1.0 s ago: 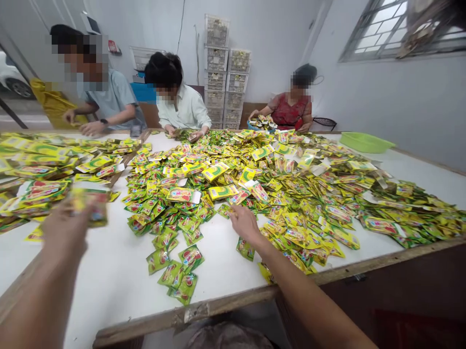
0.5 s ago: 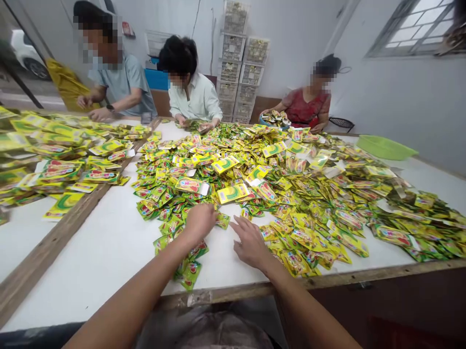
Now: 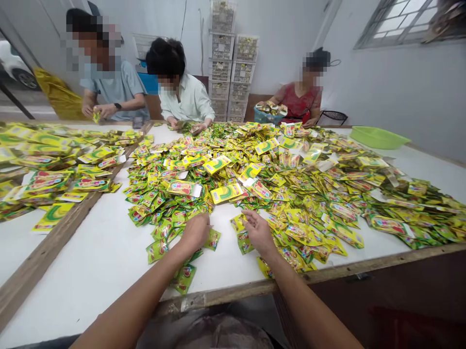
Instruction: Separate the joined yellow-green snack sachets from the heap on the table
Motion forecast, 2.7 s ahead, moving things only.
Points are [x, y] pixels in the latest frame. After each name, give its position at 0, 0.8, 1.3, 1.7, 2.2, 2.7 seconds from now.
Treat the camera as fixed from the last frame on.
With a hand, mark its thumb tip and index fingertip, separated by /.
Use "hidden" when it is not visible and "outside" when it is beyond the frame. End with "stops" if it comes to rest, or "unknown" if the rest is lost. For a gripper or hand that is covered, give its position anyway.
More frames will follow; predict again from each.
yellow-green snack box: [227, 193] [227, 193] [238, 189] [239, 203] [230, 231] [209, 229]
small yellow sachet: [240, 224] [218, 236] [234, 236] [243, 225] [240, 216] [223, 217]
left hand: [210, 225]/[209, 227] [222, 231]/[217, 231] [229, 204]/[228, 185] [233, 211]/[230, 211] [232, 226]/[233, 225] [219, 224]/[223, 217]
right hand: [242, 222]/[240, 213] [227, 228]/[230, 221] [233, 233]/[233, 236] [245, 224]/[242, 221] [234, 216]/[240, 222] [227, 216]/[227, 217]

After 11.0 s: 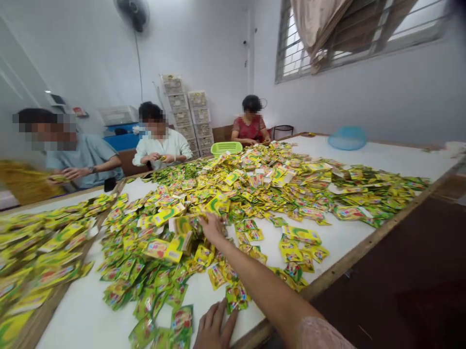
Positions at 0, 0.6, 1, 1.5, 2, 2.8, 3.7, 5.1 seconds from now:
yellow-green snack box: [164, 251] [164, 251] [164, 251] [164, 251] [135, 292] outside outside outside
small yellow sachet: hidden [215, 301] [215, 317] [226, 310] [213, 301] [181, 327] hidden hidden
right hand: [200, 217]/[203, 216] [216, 299]/[223, 302] [214, 307]/[218, 297] [226, 305]/[231, 289] [208, 300]/[214, 294] [173, 334]/[189, 328] [171, 318]/[174, 316] [163, 337]/[161, 342]

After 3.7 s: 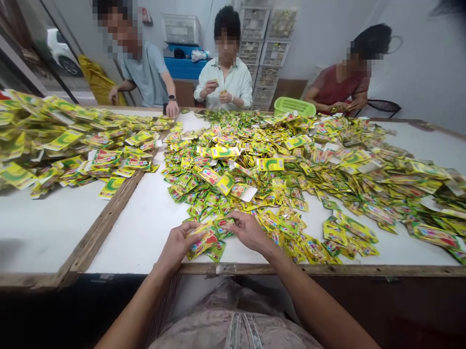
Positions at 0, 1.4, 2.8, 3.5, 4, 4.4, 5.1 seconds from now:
yellow-green snack box: [204, 239] [206, 243] [207, 226] [207, 238] [204, 240] [202, 231] [199, 236]
small yellow sachet: hidden hidden [232, 202] [226, 229] [221, 230] hidden hidden
right hand: [221, 225]/[221, 224] [218, 232]/[211, 234] [237, 204]/[233, 202] [227, 228]/[227, 220] [222, 224]/[220, 219] [225, 213]/[224, 206] [223, 215]/[229, 213]

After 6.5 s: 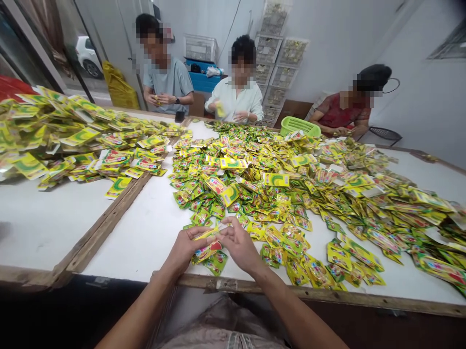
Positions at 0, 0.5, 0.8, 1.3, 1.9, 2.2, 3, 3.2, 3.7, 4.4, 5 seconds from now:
yellow-green snack box: [208, 246] [105, 177] [86, 201] [86, 201] [86, 201] hidden hidden hidden hidden hidden hidden
yellow-green snack box: [222, 190] [218, 189] [214, 224] [207, 239] [210, 248] [211, 250] [207, 250] [211, 252] [208, 250] [207, 251] [215, 253]
small yellow sachet: hidden hidden hidden [256, 241] [234, 228] [228, 236] hidden hidden hidden hidden hidden
small green sachet: hidden hidden hidden hidden hidden hidden [229, 230] [227, 237] [226, 238] [222, 238] hidden
left hand: [215, 242]/[213, 233] [163, 177]/[148, 171] [215, 217]/[219, 225] [213, 235]/[210, 231] [215, 243]/[218, 234] [215, 244]/[218, 238] [212, 240]/[212, 233] [213, 243]/[214, 235] [212, 242]/[216, 236] [214, 239]/[215, 233] [220, 243]/[223, 234]
right hand: [219, 235]/[222, 225] [227, 206]/[228, 191] [220, 233]/[218, 220] [254, 224]/[250, 224] [233, 223]/[234, 223] [225, 232]/[230, 235] [230, 225]/[227, 225] [223, 230]/[224, 232] [226, 232]/[225, 233] [225, 237]/[226, 237] [214, 244]/[215, 248]

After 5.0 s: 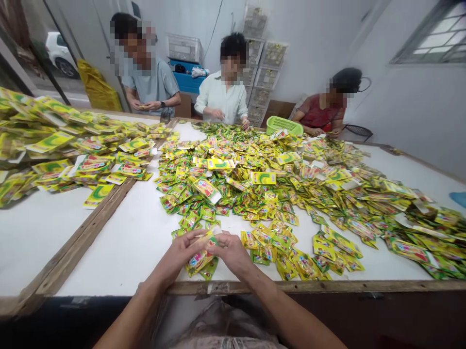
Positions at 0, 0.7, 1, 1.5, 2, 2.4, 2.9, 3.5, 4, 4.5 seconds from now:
yellow-green snack box: [202, 256] [102, 208] [102, 208] [102, 208] hidden hidden hidden hidden hidden hidden
yellow-green snack box: hidden [233, 187] [211, 230] [208, 240] [96, 163] hidden hidden hidden hidden hidden
yellow-green snack box: [208, 190] [208, 190] [208, 190] [208, 190] [208, 190] [209, 191] [199, 203] [202, 234] [210, 250] [211, 245]
small yellow sachet: hidden [251, 238] [248, 235] [242, 230] [241, 240] [235, 231] [214, 235] [235, 228] [229, 226] [235, 232]
left hand: [210, 244]/[214, 235] [199, 210]/[194, 205] [213, 225]/[206, 220] [207, 244]/[209, 237] [132, 171]/[95, 156] [210, 201]/[216, 184] [199, 215]/[190, 200] [204, 228]/[202, 228] [212, 242]/[210, 240] [210, 238]/[208, 235]
right hand: [204, 246]/[205, 250] [237, 195]/[237, 191] [233, 239]/[231, 230] [242, 228]/[238, 226] [244, 239]/[242, 243] [236, 230]/[239, 236] [217, 237]/[219, 237] [237, 226]/[239, 224] [233, 227]/[235, 226] [234, 226]/[239, 226]

